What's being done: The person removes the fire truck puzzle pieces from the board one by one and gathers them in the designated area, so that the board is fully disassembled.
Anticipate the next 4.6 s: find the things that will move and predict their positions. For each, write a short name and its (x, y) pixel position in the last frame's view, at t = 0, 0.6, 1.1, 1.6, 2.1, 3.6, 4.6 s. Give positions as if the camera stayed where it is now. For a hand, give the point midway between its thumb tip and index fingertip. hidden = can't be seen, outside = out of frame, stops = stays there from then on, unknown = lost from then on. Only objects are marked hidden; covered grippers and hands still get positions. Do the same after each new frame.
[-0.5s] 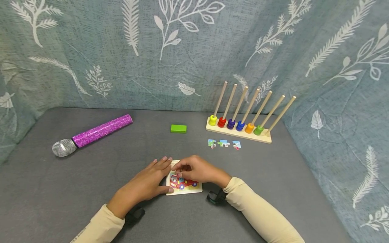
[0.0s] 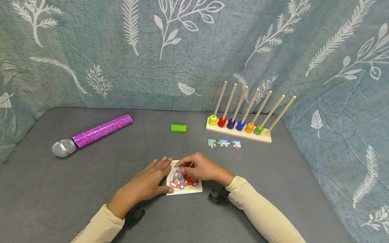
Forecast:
pink and red jigsaw piece with truck windshield: (179, 173) (194, 160) (206, 154) (211, 153) (213, 153) (212, 153) hidden
left hand: (166, 175) (170, 177) stops
right hand: (172, 167) (186, 156) (198, 149) (203, 148) (205, 149) (202, 149) (186, 163)

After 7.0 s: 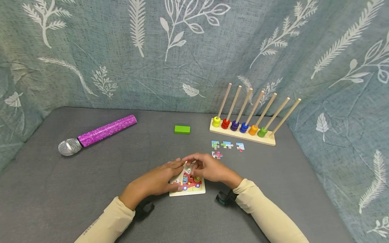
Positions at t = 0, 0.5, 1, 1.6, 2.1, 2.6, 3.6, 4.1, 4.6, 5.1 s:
red and blue jigsaw piece with truck cab: (187, 178) (187, 177) (193, 174) (205, 166) (215, 159) (225, 157) stops
right hand: (180, 166) (181, 171) (186, 166) (197, 158) (207, 153) (217, 150) (219, 150) (219, 150) (219, 149) (214, 150)

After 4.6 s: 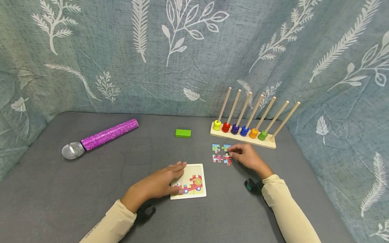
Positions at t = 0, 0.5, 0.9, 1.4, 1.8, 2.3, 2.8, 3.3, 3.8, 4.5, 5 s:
red jigsaw piece with yellow hose: (197, 180) (197, 180) (197, 180) (197, 180) (197, 180) (197, 180) (197, 180) (197, 180) (197, 179) (198, 178) (204, 171)
right hand: (220, 152) (215, 153) (208, 158) (200, 162) (194, 165) (190, 168) (187, 170) (187, 170) (188, 173) (190, 175) (196, 166)

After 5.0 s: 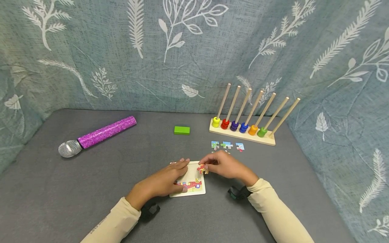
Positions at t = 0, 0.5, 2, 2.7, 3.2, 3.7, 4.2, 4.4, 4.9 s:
red jigsaw piece with yellow hose: (202, 169) (215, 163) (236, 156) stops
right hand: (195, 164) (205, 158) (226, 150) (228, 150) (229, 148) (223, 150) (207, 160) (204, 164) (191, 175)

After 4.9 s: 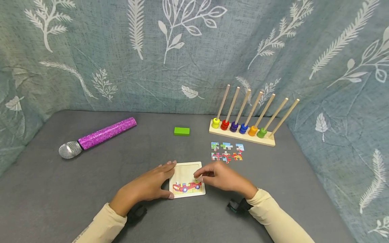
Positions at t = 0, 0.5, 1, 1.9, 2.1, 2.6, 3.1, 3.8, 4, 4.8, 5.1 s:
jigsaw corner piece with truck bumper: (177, 188) (177, 188) (177, 188) (177, 188) (177, 188) (177, 188) (177, 188) (176, 187) (177, 188) (183, 181) (191, 177)
right hand: (191, 176) (178, 183) (174, 185) (173, 184) (173, 182) (172, 182) (173, 182) (169, 183) (170, 184) (176, 175) (183, 171)

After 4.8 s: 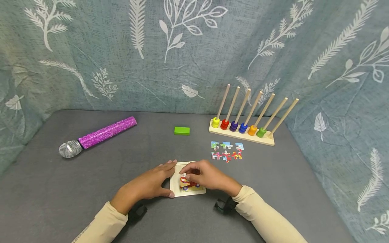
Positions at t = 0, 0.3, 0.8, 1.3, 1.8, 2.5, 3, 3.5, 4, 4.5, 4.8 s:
jigsaw corner piece with truck bumper: (184, 180) (192, 176) (208, 169) (217, 166) stops
right hand: (176, 174) (184, 170) (198, 163) (207, 160) (207, 161) (209, 160) (201, 164) (191, 174) (186, 177) (185, 178) (184, 179)

